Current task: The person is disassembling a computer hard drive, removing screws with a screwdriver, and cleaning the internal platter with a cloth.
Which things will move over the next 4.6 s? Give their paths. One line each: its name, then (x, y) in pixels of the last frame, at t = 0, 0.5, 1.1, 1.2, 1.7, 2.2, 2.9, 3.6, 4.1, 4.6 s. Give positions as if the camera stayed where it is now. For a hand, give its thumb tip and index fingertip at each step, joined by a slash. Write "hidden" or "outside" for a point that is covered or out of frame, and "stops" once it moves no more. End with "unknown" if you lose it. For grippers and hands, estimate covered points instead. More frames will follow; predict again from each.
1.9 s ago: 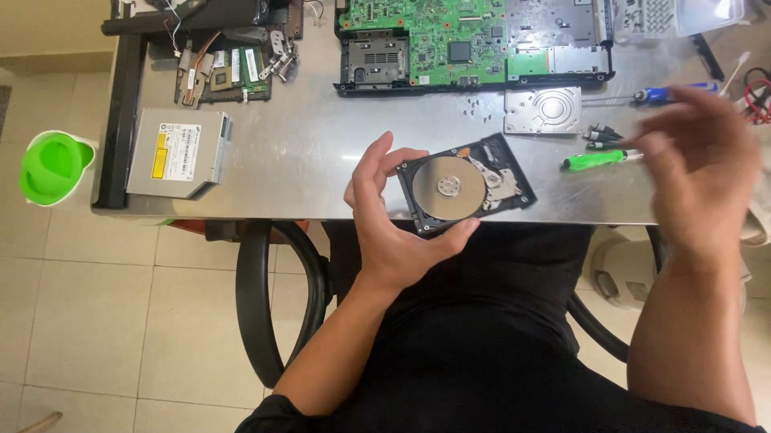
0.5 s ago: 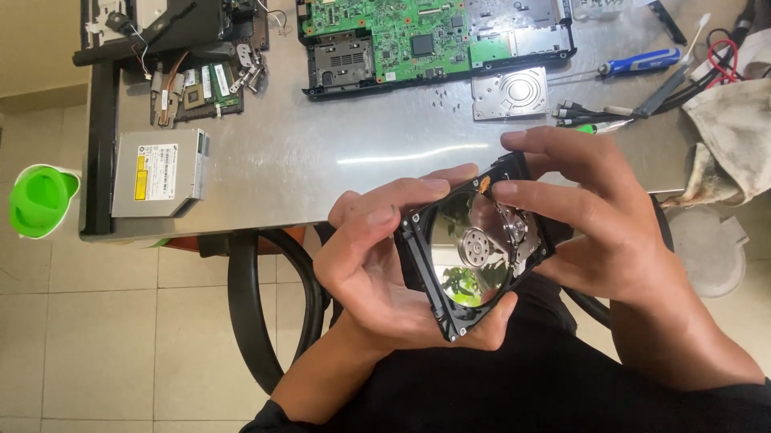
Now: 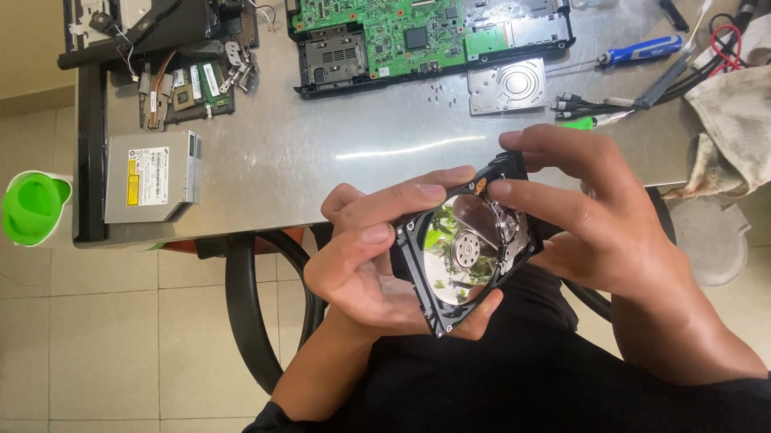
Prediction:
opened hard drive: (467, 245) (462, 241) (411, 161) (405, 155) (423, 137) (426, 134) (428, 137) (408, 140) (405, 143) (386, 136)
green-handled screwdriver: (585, 123) (585, 123) (585, 123) (585, 123) (585, 123) (585, 123) (571, 118) (483, 99) (540, 108) (427, 195)
small round metal spindle clamp: (466, 249) (460, 247) (406, 167) (400, 160) (410, 141) (415, 139) (415, 140) (399, 148) (397, 150) (381, 145)
left hand: (507, 289)/(386, 237) (503, 278)/(382, 240) (436, 186)/(381, 149) (430, 182)/(383, 141) (427, 168)/(399, 112) (429, 160)/(410, 138) (429, 163)/(410, 144) (421, 166)/(374, 123) (418, 174)/(371, 127) (404, 168)/(348, 131)
right hand: (489, 236)/(502, 185) (509, 257)/(491, 185) (535, 132)/(540, 94) (547, 125)/(550, 98) (591, 111)/(593, 95) unknown

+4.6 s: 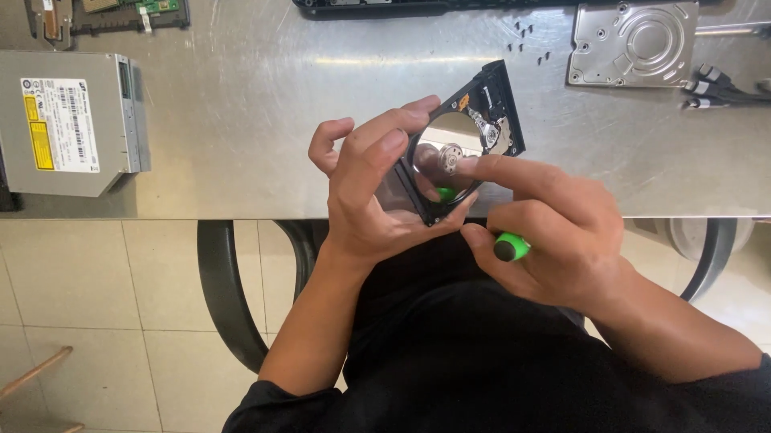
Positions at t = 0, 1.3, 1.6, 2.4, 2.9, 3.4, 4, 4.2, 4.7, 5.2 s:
opened hard drive: (463, 144) (487, 136) (489, 135) (484, 144) (487, 155) (490, 165) (493, 162) (488, 166) stops
green-handled screwdriver: (511, 247) (580, 108) (571, 102) (525, 130) (524, 170) (524, 211) (520, 187) (525, 191) (530, 200) (523, 187)
small round metal spindle clamp: (451, 159) (474, 140) (474, 141) (467, 147) (475, 151) (475, 166) stops
left hand: (474, 188)/(406, 140) (494, 171)/(468, 139) (493, 172)/(467, 139) (485, 187)/(456, 154) (483, 196)/(461, 152) (481, 203)/(447, 176) (479, 203)/(463, 160) (480, 201)/(471, 142) (477, 202)/(457, 156) (475, 203)/(457, 159)
right hand: (473, 224)/(493, 225) (542, 114)/(596, 76) (532, 110)/(583, 74) (513, 152)/(526, 94) (485, 174)/(511, 112) (508, 190)/(511, 127) (560, 154)/(534, 111) (553, 155)/(542, 117) (529, 188)/(540, 132) (557, 148)/(543, 109)

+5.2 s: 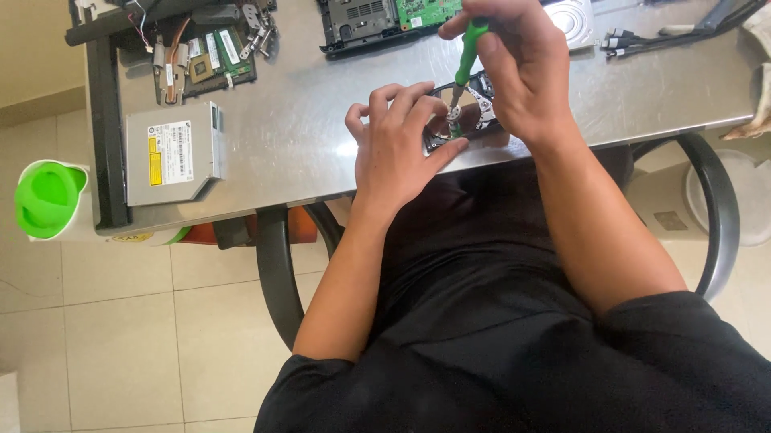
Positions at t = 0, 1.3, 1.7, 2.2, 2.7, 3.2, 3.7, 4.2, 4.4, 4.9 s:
left hand: (464, 144)/(440, 109) (465, 143)/(443, 114) (455, 129)/(447, 114) (436, 127)/(442, 116) (439, 128)/(446, 114) (438, 125)/(446, 112) stops
right hand: (479, 34)/(462, 11) (454, 68)/(451, 31) (458, 45)/(451, 19) (444, 58)/(449, 38) (471, 43)/(460, 7) (459, 46)/(456, 17) (463, 44)/(454, 30) (471, 38)/(465, 12) (462, 54)/(457, 33) (473, 37)/(460, 7)

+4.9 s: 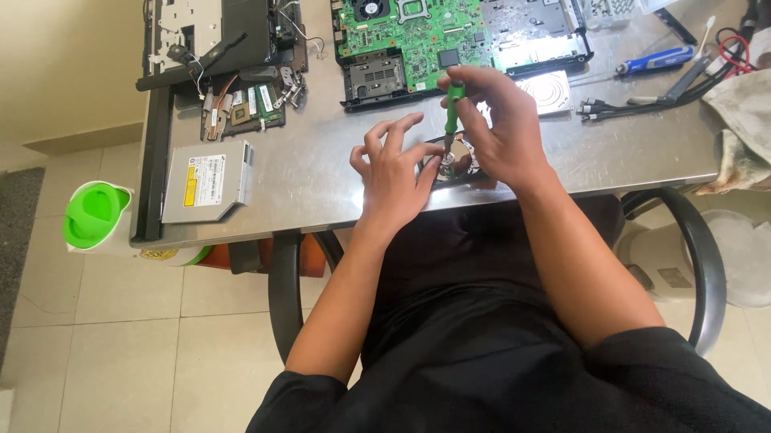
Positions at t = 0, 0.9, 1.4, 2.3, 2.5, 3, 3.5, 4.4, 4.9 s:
green-handled screwdriver: (452, 115) (457, 117) (452, 120) (452, 119) (449, 121) (454, 119) (481, 87) (558, 78) (545, 96)
left hand: (436, 162)/(441, 157) (442, 164)/(430, 167) (445, 164)/(432, 171) (444, 158)/(435, 157) (447, 148)/(435, 155) (448, 158)/(439, 153) (444, 124)/(441, 124) (452, 115)/(466, 86) (449, 204)/(421, 119)
right hand: (459, 97)/(449, 75) (447, 112)/(454, 91) (455, 115)/(446, 87) (445, 120)/(438, 92) (444, 118)/(438, 92) (444, 113)/(445, 88) (486, 81)/(495, 55) (578, 65)/(596, 40) (568, 74)/(580, 65)

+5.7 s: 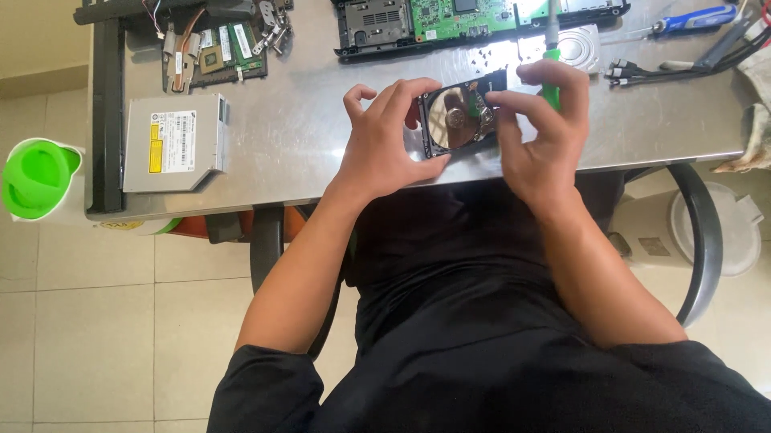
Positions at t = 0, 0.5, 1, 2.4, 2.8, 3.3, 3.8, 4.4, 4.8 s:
green-handled screwdriver: (552, 63) (530, 68) (526, 63) (534, 107) (527, 96) (530, 92) (534, 91) (546, 86) (614, 97)
small round metal spindle clamp: (455, 118) (455, 116) (457, 118) (463, 126) (463, 126) (461, 125) (463, 123) (459, 109) (419, 82)
left hand: (448, 161)/(437, 91) (447, 160)/(440, 91) (448, 160)/(442, 92) (439, 91)/(452, 83) (443, 108)/(453, 98) (457, 128)/(460, 111) (466, 134)/(455, 123) (463, 121)/(453, 101) (424, 89)/(416, 88)
right hand: (510, 99)/(491, 97) (454, 115)/(461, 102) (457, 123)/(466, 109) (537, 100)/(561, 83) (518, 86)/(542, 64) (531, 73)/(558, 67) (544, 74)/(566, 68) (564, 74)/(586, 70) (607, 97)/(632, 101)

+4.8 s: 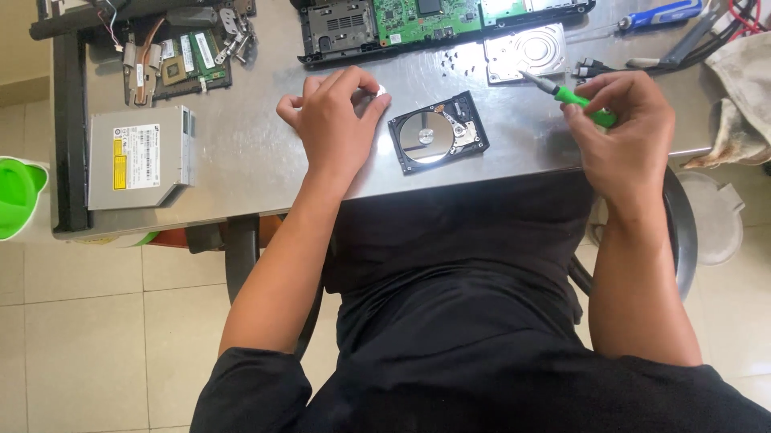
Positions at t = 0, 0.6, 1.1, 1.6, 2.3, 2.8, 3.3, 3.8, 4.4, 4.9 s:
green-handled screwdriver: (575, 101) (547, 118) (545, 115) (541, 112) (546, 114) (546, 114) (541, 112) (552, 109) (546, 106) (552, 115)
left hand: (386, 97)/(376, 97) (380, 97)/(382, 68) (372, 94)/(371, 59) (374, 115)/(376, 88) (382, 121)/(380, 95) (420, 173)/(391, 107) (419, 174)/(392, 111) (417, 172)/(380, 106) (414, 160)/(385, 95) (408, 158)/(378, 86)
right hand: (566, 102)/(589, 106) (548, 123)/(553, 111) (532, 114)/(545, 105) (542, 109)/(547, 93) (551, 70)/(547, 45) (545, 118)/(556, 94) (541, 111)/(550, 95) (550, 110)/(561, 98) (541, 105)/(552, 90) (551, 104)/(562, 94)

